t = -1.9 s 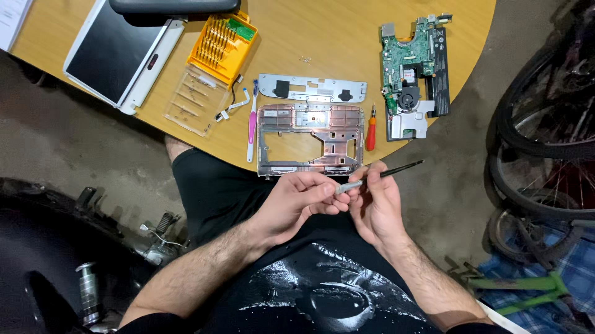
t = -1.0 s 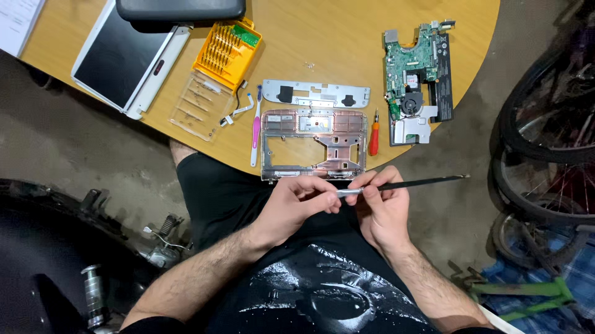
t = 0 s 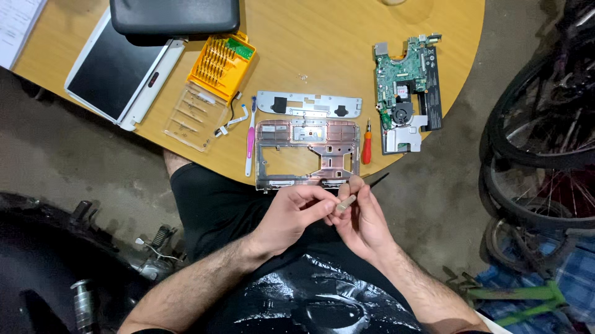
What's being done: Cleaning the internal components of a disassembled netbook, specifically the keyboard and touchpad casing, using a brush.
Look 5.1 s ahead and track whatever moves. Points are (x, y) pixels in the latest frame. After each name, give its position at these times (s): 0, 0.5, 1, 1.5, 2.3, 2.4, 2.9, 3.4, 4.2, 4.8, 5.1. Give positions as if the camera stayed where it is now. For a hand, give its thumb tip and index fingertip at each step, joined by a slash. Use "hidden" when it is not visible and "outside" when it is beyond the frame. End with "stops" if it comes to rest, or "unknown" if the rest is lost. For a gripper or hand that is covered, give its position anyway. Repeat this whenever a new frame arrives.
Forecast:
black-handled paintbrush: (364, 190) (387, 194) (398, 197) (403, 204) (415, 211) (409, 203) (397, 192) (401, 183) (382, 170) (350, 137) (329, 142)
left hand: (336, 204)/(341, 203) (328, 196)/(335, 194) (328, 196)/(333, 196) (329, 197)/(332, 197) (335, 207)/(332, 231) (338, 212)/(335, 233) (317, 195)/(328, 223) (317, 189)/(320, 194) (317, 167)/(326, 174) (299, 163)/(291, 162) (303, 168)/(294, 148)
right hand: (364, 183)/(352, 191) (359, 188)/(363, 191) (356, 189)/(367, 191) (358, 195)/(369, 196) (352, 205)/(348, 208) (357, 203)/(349, 209) (360, 195)/(349, 202) (363, 179)/(353, 186) (352, 168)/(363, 164) (334, 133)/(339, 133) (310, 137)/(316, 136)

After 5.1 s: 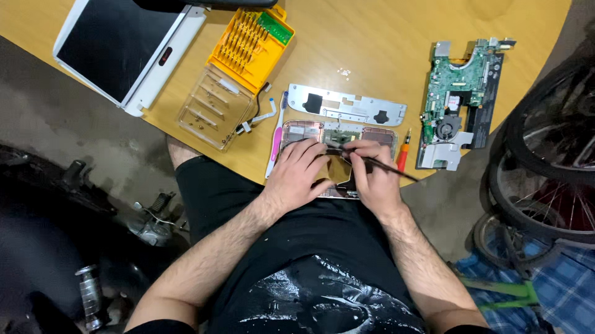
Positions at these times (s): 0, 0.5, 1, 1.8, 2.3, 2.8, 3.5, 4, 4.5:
black-handled paintbrush: (372, 162) (367, 159) (376, 172) (374, 177) (376, 172) (379, 171) (374, 177) (374, 172) (383, 172)
left hand: (334, 180)/(327, 157) (336, 195)/(327, 155) (337, 188)/(327, 155) (337, 185)/(327, 156) (335, 185)/(325, 156) (335, 184)/(326, 156) (333, 179)/(327, 155) stops
right hand: (351, 152)/(358, 154) (350, 150)/(355, 150) (359, 157)/(364, 160) (357, 161)/(364, 164) (359, 158)/(364, 160) (362, 155)/(366, 158) (355, 160)/(360, 164) (359, 157)/(363, 162) (365, 157)/(370, 161)

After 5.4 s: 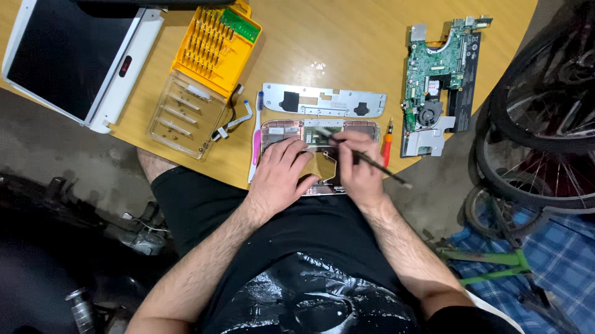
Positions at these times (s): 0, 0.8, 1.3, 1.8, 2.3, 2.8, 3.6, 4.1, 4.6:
black-handled paintbrush: (363, 157) (379, 156) (366, 152) (353, 150) (360, 153) (354, 152) (359, 155) (357, 160) (369, 158)
right hand: (341, 142)/(345, 145) (364, 146)/(369, 147) (353, 145)/(355, 144) (333, 144)/(337, 144) (337, 142)/(342, 142) (331, 142)/(337, 143) (337, 143)/(342, 144) (334, 150)/(340, 152) (350, 146)/(355, 147)

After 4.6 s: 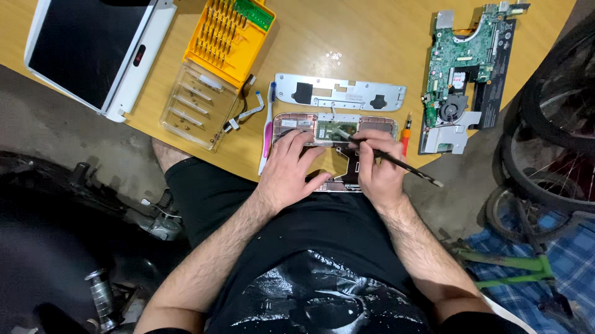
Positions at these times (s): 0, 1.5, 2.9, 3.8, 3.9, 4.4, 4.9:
black-handled paintbrush: (383, 155) (382, 170) (373, 174) (400, 173) (400, 173) (397, 170) (400, 167)
left hand: (330, 173)/(322, 149) (327, 130)/(325, 130) (324, 133)/(324, 131) stops
right hand: (364, 141)/(369, 143) (352, 153)/(369, 157) (348, 154)/(360, 162) (373, 152)/(384, 160) (377, 152)/(388, 159) (377, 149)/(382, 152) (372, 152)/(377, 155)

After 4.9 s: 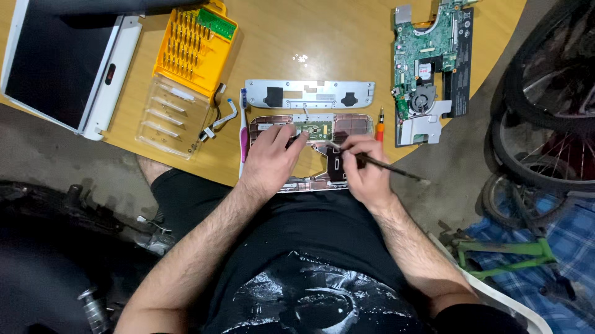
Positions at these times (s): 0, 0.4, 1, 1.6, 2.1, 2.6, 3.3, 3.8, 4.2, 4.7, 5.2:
black-handled paintbrush: (375, 161) (395, 144) (389, 152) (360, 157) (347, 154) (337, 145) (369, 150) (372, 148) (334, 148) (336, 150) (345, 152)
left hand: (297, 139)/(303, 135) (298, 139)/(303, 134) (308, 159)/(302, 160) (306, 182)/(296, 152) stops
right hand: (347, 148)/(352, 151) (370, 135)/(377, 137) (364, 149)/(373, 149) (337, 144)/(342, 147) (317, 145)/(322, 145) (311, 135)/(314, 137) (347, 136)/(348, 140) (347, 135)/(350, 137) (311, 145)/(313, 145) (309, 142)/(313, 143) (326, 146)/(327, 148)

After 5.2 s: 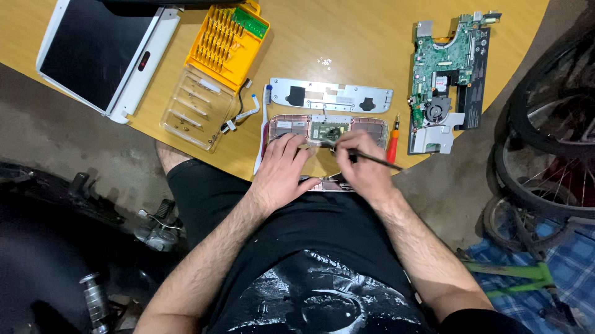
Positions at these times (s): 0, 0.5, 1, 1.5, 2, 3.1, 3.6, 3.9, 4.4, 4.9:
black-handled paintbrush: (360, 153) (381, 153) (345, 175) (380, 164) (416, 162) (403, 151) (402, 151) (408, 146) (404, 153) (401, 150)
left hand: (318, 182)/(311, 150) (318, 182)/(311, 153) (317, 181)/(310, 152) (318, 180)/(311, 151) (318, 182)/(311, 152) (346, 182)/(351, 146) stops
right hand: (342, 147)/(343, 149) (360, 144)/(362, 145) (324, 155)/(322, 153) (361, 144)/(361, 151) (381, 152)/(384, 153) (373, 135)/(381, 138) (377, 135)/(379, 137) (382, 132)/(386, 135) (381, 136)/(384, 137) (371, 137)/(377, 138)

